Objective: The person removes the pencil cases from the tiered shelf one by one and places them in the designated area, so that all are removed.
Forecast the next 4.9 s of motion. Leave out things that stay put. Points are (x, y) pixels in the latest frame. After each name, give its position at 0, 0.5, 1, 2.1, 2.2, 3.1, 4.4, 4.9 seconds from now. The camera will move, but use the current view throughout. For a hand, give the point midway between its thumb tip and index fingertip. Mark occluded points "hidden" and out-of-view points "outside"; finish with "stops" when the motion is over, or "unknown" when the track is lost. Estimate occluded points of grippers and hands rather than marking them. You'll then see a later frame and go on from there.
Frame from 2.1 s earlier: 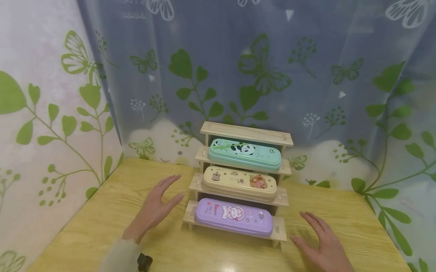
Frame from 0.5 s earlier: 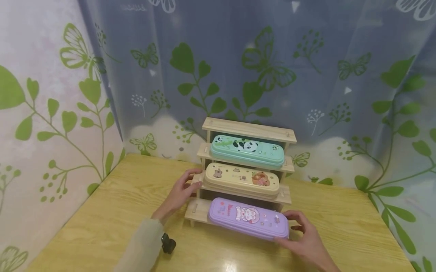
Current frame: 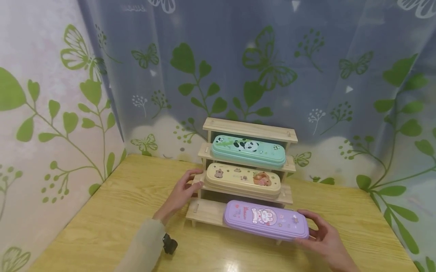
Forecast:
purple bunny pencil case: (266, 221) (283, 222) (311, 230) (352, 214) (351, 213) (324, 212) (316, 211) (316, 211)
right hand: (292, 219) (309, 222) (337, 231) (371, 232) (368, 231) (330, 226) (323, 214) (301, 199)

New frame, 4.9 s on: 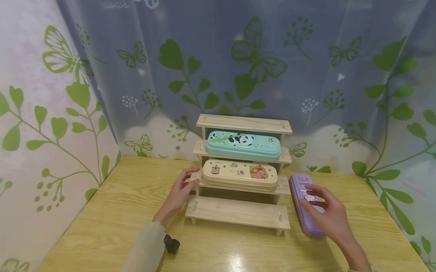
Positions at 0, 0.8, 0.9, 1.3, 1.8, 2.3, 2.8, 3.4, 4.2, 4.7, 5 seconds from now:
cream cartoon pencil case: (240, 174) (240, 173) (240, 173) (241, 175) (243, 180) (256, 185) (291, 190) (321, 194) (348, 193) (353, 196) (354, 197)
right hand: (298, 190) (269, 175) (267, 174) (266, 178) (266, 183) (280, 188) (313, 196) (344, 201) (366, 203) stops

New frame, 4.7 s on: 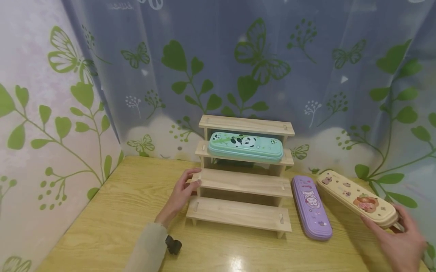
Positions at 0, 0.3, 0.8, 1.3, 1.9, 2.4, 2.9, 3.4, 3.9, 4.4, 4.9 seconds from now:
cream cartoon pencil case: (356, 199) (356, 200) (347, 203) (342, 207) stops
mint green panda pencil case: (245, 146) (245, 146) (245, 146) (245, 146) (245, 146) (245, 146) (246, 146) (246, 147) (248, 149) (258, 150) (290, 156)
right hand: (368, 205) (370, 207) (357, 218) (353, 221) (329, 185) (291, 161) (264, 152) (263, 153) (266, 157) (278, 161) (311, 170)

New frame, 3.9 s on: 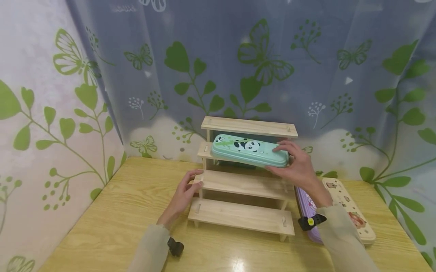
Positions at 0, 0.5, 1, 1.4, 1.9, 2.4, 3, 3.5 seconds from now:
mint green panda pencil case: (250, 150) (261, 152) (294, 158) (319, 164) (347, 176) (373, 190) (383, 203) (379, 208)
right hand: (269, 159) (281, 163) (314, 172) (340, 181) (363, 196) (384, 209) (389, 218) (382, 219)

